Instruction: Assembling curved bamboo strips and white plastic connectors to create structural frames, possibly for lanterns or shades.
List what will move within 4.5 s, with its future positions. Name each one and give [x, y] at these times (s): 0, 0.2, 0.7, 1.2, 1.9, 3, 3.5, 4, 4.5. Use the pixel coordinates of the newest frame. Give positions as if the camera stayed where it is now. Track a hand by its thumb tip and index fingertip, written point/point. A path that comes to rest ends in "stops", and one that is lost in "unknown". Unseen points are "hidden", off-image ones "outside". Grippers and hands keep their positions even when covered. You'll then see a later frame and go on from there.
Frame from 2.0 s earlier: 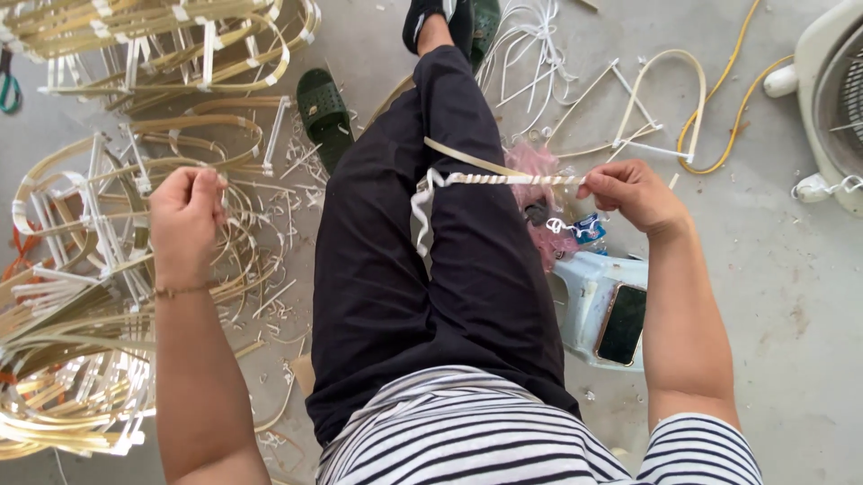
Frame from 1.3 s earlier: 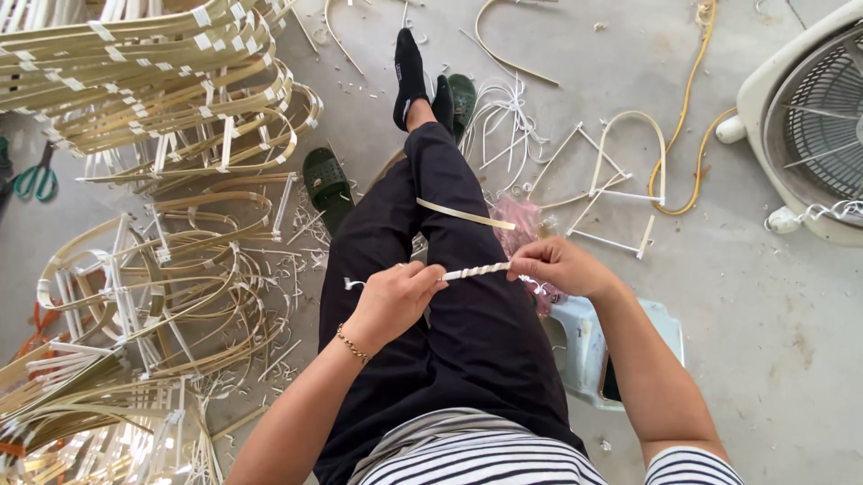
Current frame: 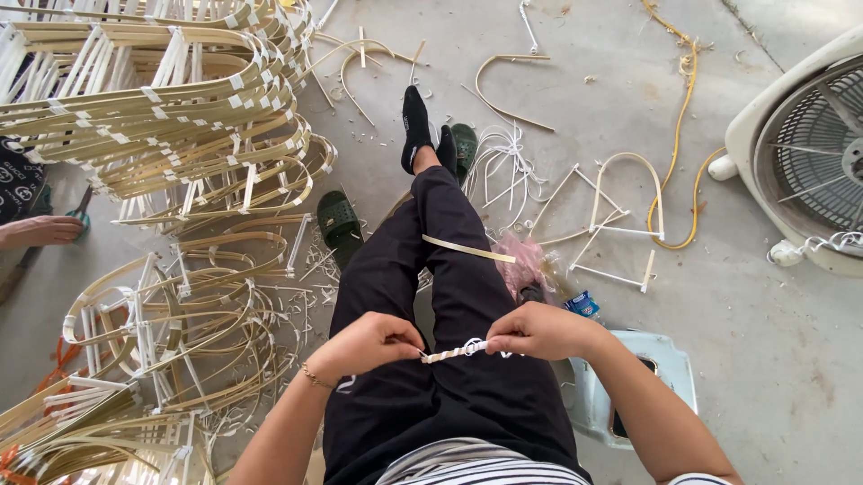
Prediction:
short bamboo stick with bent tip: [458, 352] [452, 330] [450, 354] [556, 230] [428, 386] [455, 297] [546, 266] [489, 274] [481, 279]
curly white plastic ribbon: [465, 349] [458, 332] [430, 354] [497, 263] [425, 385] [448, 276] [504, 309] [467, 309] [491, 297]
left hand: [416, 359]/[420, 351] [427, 334]/[431, 336] [338, 277]/[370, 282] [410, 362]/[421, 377] [396, 275]/[417, 260] [441, 322]/[414, 234] [476, 356]/[454, 359] [459, 308]/[470, 304] [458, 344]/[489, 376]
right hand: [492, 347]/[490, 350] [485, 331]/[477, 336] [484, 354]/[480, 348] [568, 262]/[566, 252] [469, 402]/[463, 393] [496, 301]/[488, 284] [567, 263]/[566, 254] [526, 285]/[521, 277] [531, 285]/[529, 278]

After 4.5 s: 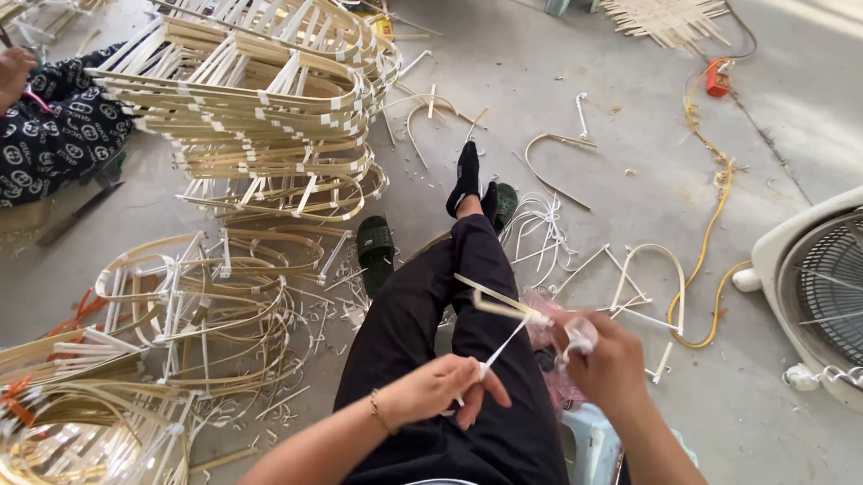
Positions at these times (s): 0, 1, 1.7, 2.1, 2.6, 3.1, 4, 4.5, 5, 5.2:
short bamboo stick with bent tip: [512, 311] [434, 395] [557, 323] [568, 349] [612, 257] [525, 345] [544, 282] [479, 339] [499, 316] [490, 332]
curly white plastic ribbon: [519, 330] [447, 364] [493, 314] [503, 311] [545, 341] [496, 337] [487, 298] [467, 281] [502, 279] [479, 276]
left hand: [478, 364]/[499, 405] [471, 341]/[505, 314] [426, 315]/[458, 317] [376, 248]/[381, 280] [432, 431]/[435, 448] [432, 301]/[436, 302] [398, 297]/[388, 311] [419, 196]/[399, 194] [367, 231]/[363, 212] [495, 340]/[507, 307]
right hand: [558, 330]/[559, 323] [477, 401]/[473, 397] [568, 320]/[565, 311] [603, 376]/[589, 379] [621, 285]/[621, 270] [577, 371]/[567, 361] [568, 308]/[568, 295] [513, 356]/[510, 326] [528, 352]/[521, 342] [489, 353]/[481, 344]

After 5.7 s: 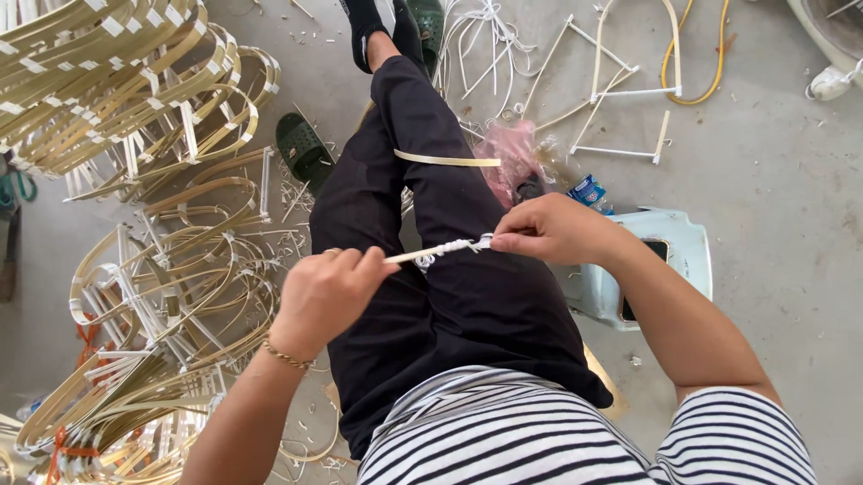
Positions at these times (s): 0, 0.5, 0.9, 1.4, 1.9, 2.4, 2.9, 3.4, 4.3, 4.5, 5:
short bamboo stick with bent tip: [425, 252] [406, 238] [414, 221] [423, 215] [409, 210] [422, 247] [331, 182] [472, 193] [271, 187] [356, 209] [464, 230]
curly white plastic ribbon: [452, 248] [438, 226] [437, 213] [432, 213] [433, 206] [444, 240] [526, 178] [491, 191] [785, 130] [740, 86] [523, 167]
left hand: [399, 270]/[366, 276] [380, 254]/[349, 271] [383, 246]/[355, 262] [389, 234]/[370, 244] [370, 235]/[361, 246] [379, 258]/[368, 267] [315, 220]/[318, 231] [464, 230]/[467, 230] [256, 240]/[276, 229] [342, 252]/[353, 235] [439, 250]/[432, 248]
right hand: [499, 250]/[499, 248] [496, 204]/[496, 196] [522, 173]/[522, 163] [477, 220]/[456, 191] [489, 227]/[486, 236] [536, 147]/[528, 153] [606, 136]/[599, 141] [519, 186]/[515, 178] [819, 107]/[818, 92] [818, 72]/[826, 46] [467, 251]/[465, 237]

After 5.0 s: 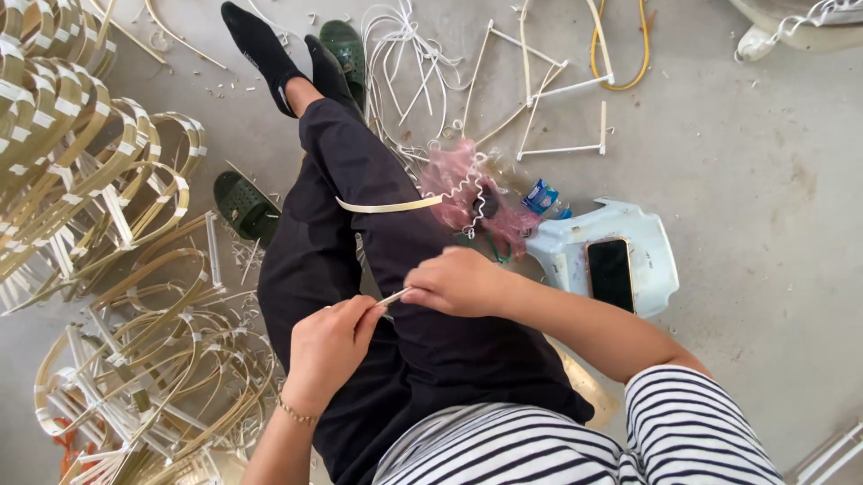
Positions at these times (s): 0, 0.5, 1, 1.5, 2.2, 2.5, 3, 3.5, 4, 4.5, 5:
short bamboo stick with bent tip: [392, 299] [456, 197] [496, 134] stops
V-shaped bamboo frame with white crossbar: [502, 81] [502, 81] [502, 81] [502, 81] [505, 87] [493, 70] [517, 34] [529, 14] [515, 105] stops
left hand: [379, 310]/[374, 307] [323, 307]/[283, 285] [331, 291]/[287, 275] [330, 283]/[289, 270] [330, 274]/[288, 262] [328, 275]/[284, 264] [340, 307]/[298, 283] [348, 312]/[310, 287] [353, 335]/[317, 311] [335, 433]/[343, 418] [352, 449]/[355, 444]
right hand: [409, 303]/[406, 285] [537, 124]/[537, 106] [518, 168]/[521, 166] [482, 128]/[489, 114] [512, 111]/[518, 84] [506, 118]/[498, 115] [494, 133]/[487, 116] [499, 126]/[492, 100] [440, 254]/[433, 239] [440, 282]/[461, 287] [443, 269]/[464, 279]

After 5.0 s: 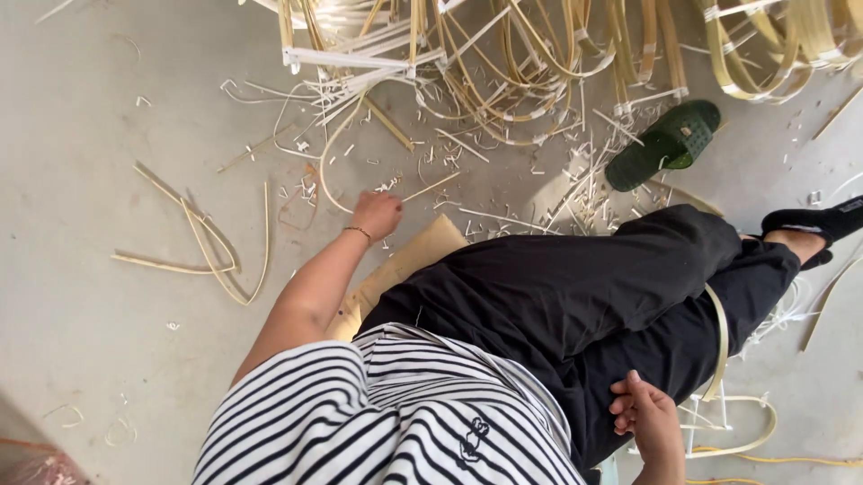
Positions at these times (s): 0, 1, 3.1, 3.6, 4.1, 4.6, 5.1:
U-shaped bamboo strip: [334, 202] [626, 386] hidden hidden hidden hidden hidden
small flat bamboo offcut: hidden hidden [752, 381] [732, 408] stops
left hand: [397, 213]/[396, 213] [658, 240]/[676, 266] [563, 181]/[587, 152] [676, 248]/[706, 231] [607, 177]/[633, 184] [580, 270]/[590, 266] [611, 316]/[622, 310]
right hand: [635, 373]/[617, 389] [734, 428]/[720, 387] outside [655, 443]/[651, 428] outside outside outside

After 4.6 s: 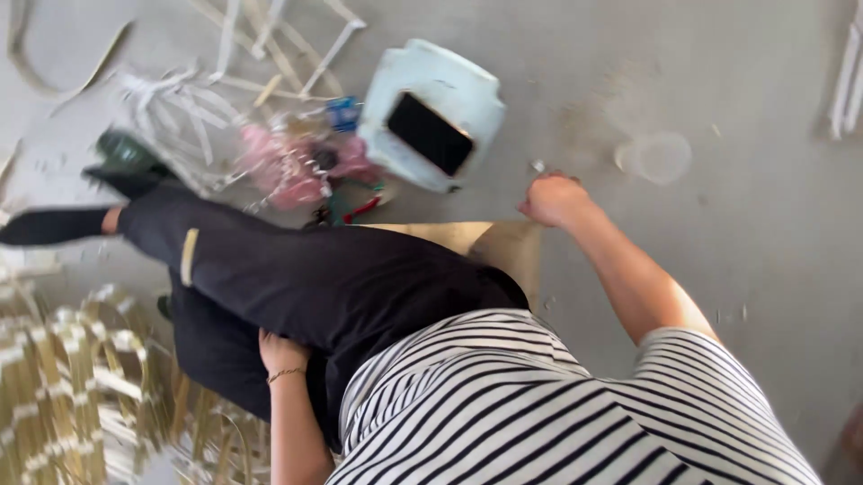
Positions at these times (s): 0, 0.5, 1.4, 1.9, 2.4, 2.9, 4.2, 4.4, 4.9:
V-shaped bamboo frame with white crossbar: [276, 47] [276, 47] [276, 47] [159, 39] [86, 233] [121, 332] [196, 411] [201, 412] [199, 380]
left hand: [303, 331]/[295, 321] [290, 342]/[279, 329] [208, 353]/[179, 363] [208, 354]/[181, 365] [197, 364]/[178, 370] [202, 378]/[197, 351] [123, 466]/[108, 449] [127, 460]/[113, 441] [133, 476]/[114, 464]
right hand: [526, 210]/[537, 209] [349, 195]/[348, 178] [292, 120]/[304, 115] [178, 72]/[157, 58] [113, 262]/[118, 262] [120, 400]/[119, 409] [198, 457]/[161, 454] [210, 461]/[171, 461] [189, 355]/[175, 343]

